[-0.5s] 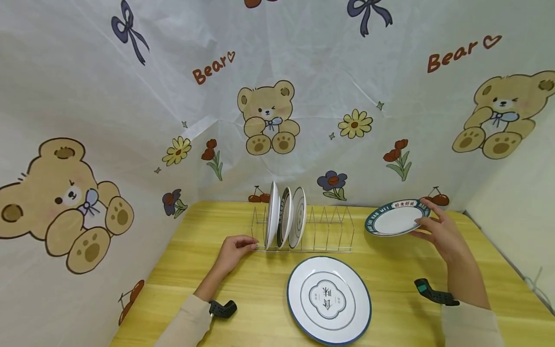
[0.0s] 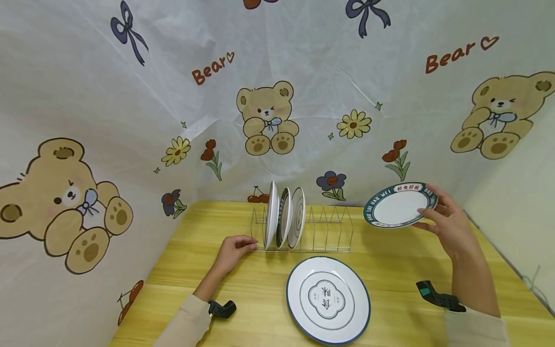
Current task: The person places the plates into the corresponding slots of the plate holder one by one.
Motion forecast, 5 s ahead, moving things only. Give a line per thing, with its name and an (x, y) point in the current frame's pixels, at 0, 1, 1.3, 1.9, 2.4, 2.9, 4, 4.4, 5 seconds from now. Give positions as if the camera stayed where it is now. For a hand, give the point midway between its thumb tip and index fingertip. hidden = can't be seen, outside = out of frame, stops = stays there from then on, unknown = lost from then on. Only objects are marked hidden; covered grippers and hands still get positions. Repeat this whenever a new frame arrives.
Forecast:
green-rimmed plate with lettering: (400, 205) (362, 206) (347, 209) (324, 210) (312, 218) stops
right hand: (428, 196) (386, 197) (367, 197) (334, 197) (316, 206) (314, 207) (339, 253) (342, 265) (341, 271)

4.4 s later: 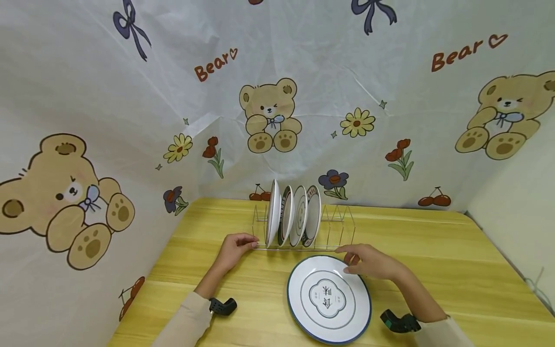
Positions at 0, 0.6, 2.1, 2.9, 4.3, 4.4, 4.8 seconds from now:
large blue-rimmed white plate: (329, 299) (329, 300) (345, 286) (370, 240) (334, 206) (333, 205) (328, 206)
right hand: (343, 264) (343, 271) (357, 252) (398, 215) (345, 191) (342, 190) (332, 192)

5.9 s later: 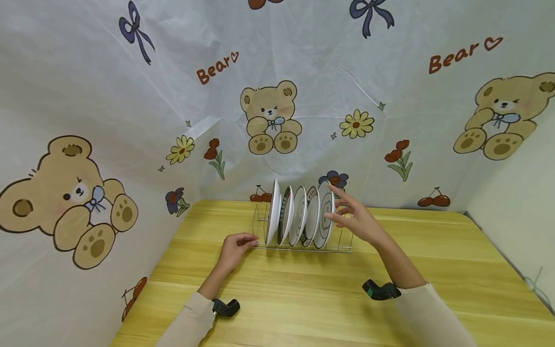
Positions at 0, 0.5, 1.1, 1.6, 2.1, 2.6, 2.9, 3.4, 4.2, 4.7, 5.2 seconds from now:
green-rimmed plate with lettering: (310, 216) (310, 216) (310, 216) (319, 216) (326, 216) (326, 216) (326, 216) (328, 212) (328, 206) stops
large blue-rimmed white plate: (323, 215) (324, 215) (324, 215) (331, 211) (336, 210) (336, 210) (336, 210) (335, 204) (332, 199) (332, 199) (327, 198)
wire plate rack with plates: (304, 229) (304, 229) (304, 229) (308, 230) (311, 232) (311, 232) (311, 232) (309, 235) (310, 240) stops
left hand: (261, 242) (260, 241) (260, 242) (268, 249) (271, 253) (261, 230) (264, 231) (266, 239) (264, 232) (271, 207) (282, 210)
right hand: (332, 201) (362, 205) (355, 239) (359, 229) (368, 216) (355, 218) (346, 226) (352, 219) (359, 209) (361, 228) (351, 231)

